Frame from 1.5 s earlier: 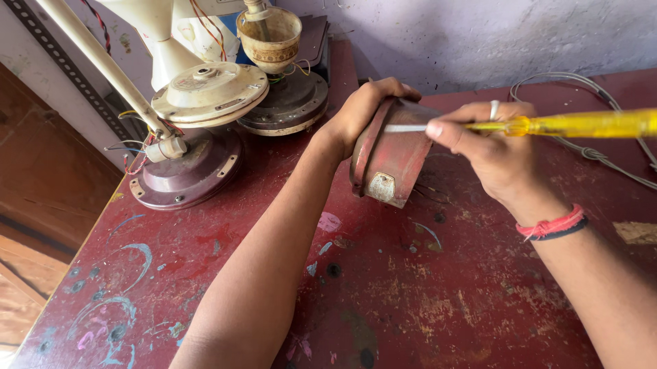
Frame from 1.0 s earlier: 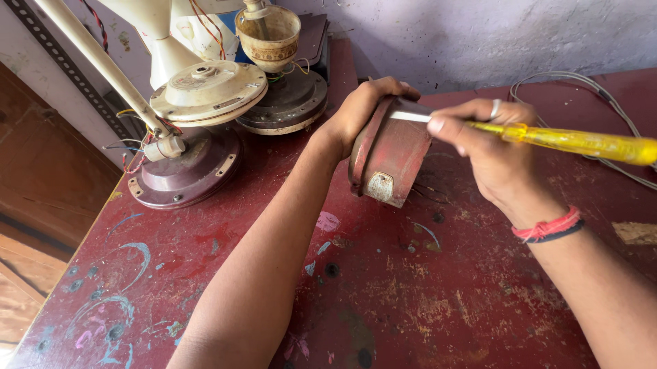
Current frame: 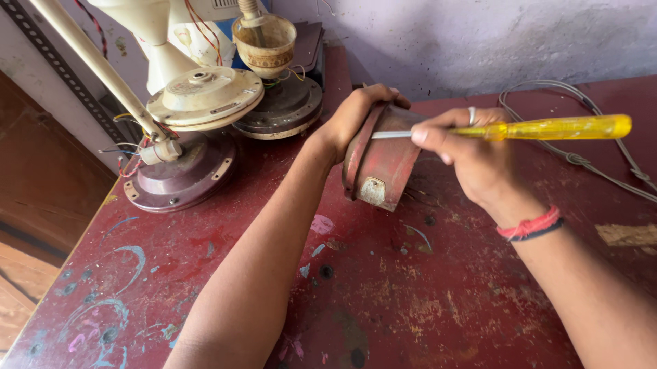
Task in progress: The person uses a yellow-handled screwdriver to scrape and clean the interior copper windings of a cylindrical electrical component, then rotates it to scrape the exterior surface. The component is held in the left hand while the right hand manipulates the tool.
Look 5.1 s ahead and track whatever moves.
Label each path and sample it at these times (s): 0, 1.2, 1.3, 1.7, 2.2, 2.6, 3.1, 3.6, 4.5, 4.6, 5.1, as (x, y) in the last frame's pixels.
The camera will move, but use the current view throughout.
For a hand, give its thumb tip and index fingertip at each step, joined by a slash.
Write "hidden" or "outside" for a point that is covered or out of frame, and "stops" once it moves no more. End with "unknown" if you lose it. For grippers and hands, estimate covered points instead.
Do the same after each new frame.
yellow-handled screwdriver: (501, 131) (492, 160) (488, 151) (422, 188) (398, 221) (403, 236) (421, 217) (410, 182) (428, 207) (419, 177) (423, 188)
left hand: (390, 90)/(411, 105) (390, 90)/(410, 107) (390, 90)/(410, 108) (390, 91)/(409, 108) (390, 91)/(411, 107) (392, 92)/(401, 106) stops
right hand: (422, 128)/(422, 125) (416, 128)/(423, 138) (414, 124)/(421, 130) (388, 139)/(401, 148) (374, 159)/(389, 174) (375, 162)/(388, 172) (388, 152)/(399, 164) (382, 134)/(396, 148) (390, 137)/(396, 145) (388, 132)/(398, 138) (387, 132)/(398, 133)

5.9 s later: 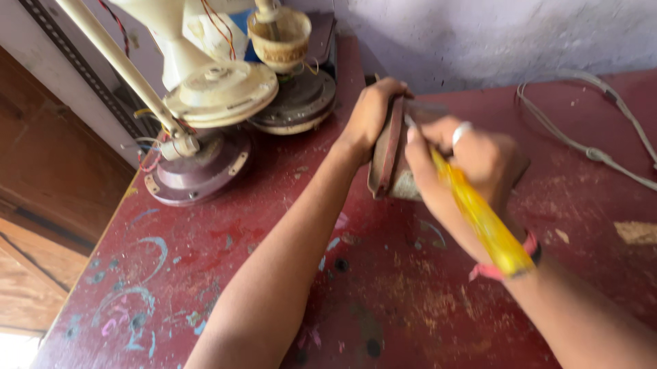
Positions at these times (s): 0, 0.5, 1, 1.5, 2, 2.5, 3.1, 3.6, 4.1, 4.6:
yellow-handled screwdriver: (458, 184) (446, 153) (455, 186) (474, 205) (507, 218) (479, 233) (486, 218) (453, 233) (454, 211) (447, 186)
reddish cylindrical motor housing: (406, 150) (405, 149) (405, 148) (411, 137) (412, 139) (406, 139) stops
left hand: (398, 84)/(411, 98) (395, 83)/(411, 96) (397, 84)/(412, 97) (391, 78)/(403, 93) stops
right hand: (411, 126)/(415, 132) (408, 118)/(411, 121) (412, 129)/(420, 137) (410, 148)/(416, 156) (430, 141)/(447, 150) (417, 156)/(418, 152) (406, 160)/(430, 167) (404, 169)/(402, 153) (416, 152)/(426, 150) (414, 137)/(424, 137)

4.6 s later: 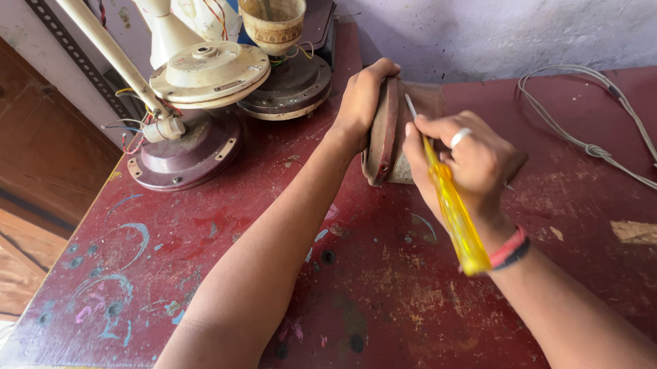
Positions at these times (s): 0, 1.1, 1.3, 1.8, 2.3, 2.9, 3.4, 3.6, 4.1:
yellow-handled screwdriver: (442, 179) (445, 189) (447, 178) (455, 196) (448, 165) (452, 154) (465, 192) (456, 166) (460, 196)
right hand: (410, 127)/(420, 127) (416, 137)/(424, 144) (414, 126)/(422, 133) (418, 131)/(424, 136) (413, 121)/(418, 124) (413, 117)/(419, 117) (421, 123)/(426, 125) (419, 122)/(428, 124) (421, 137)/(427, 142)

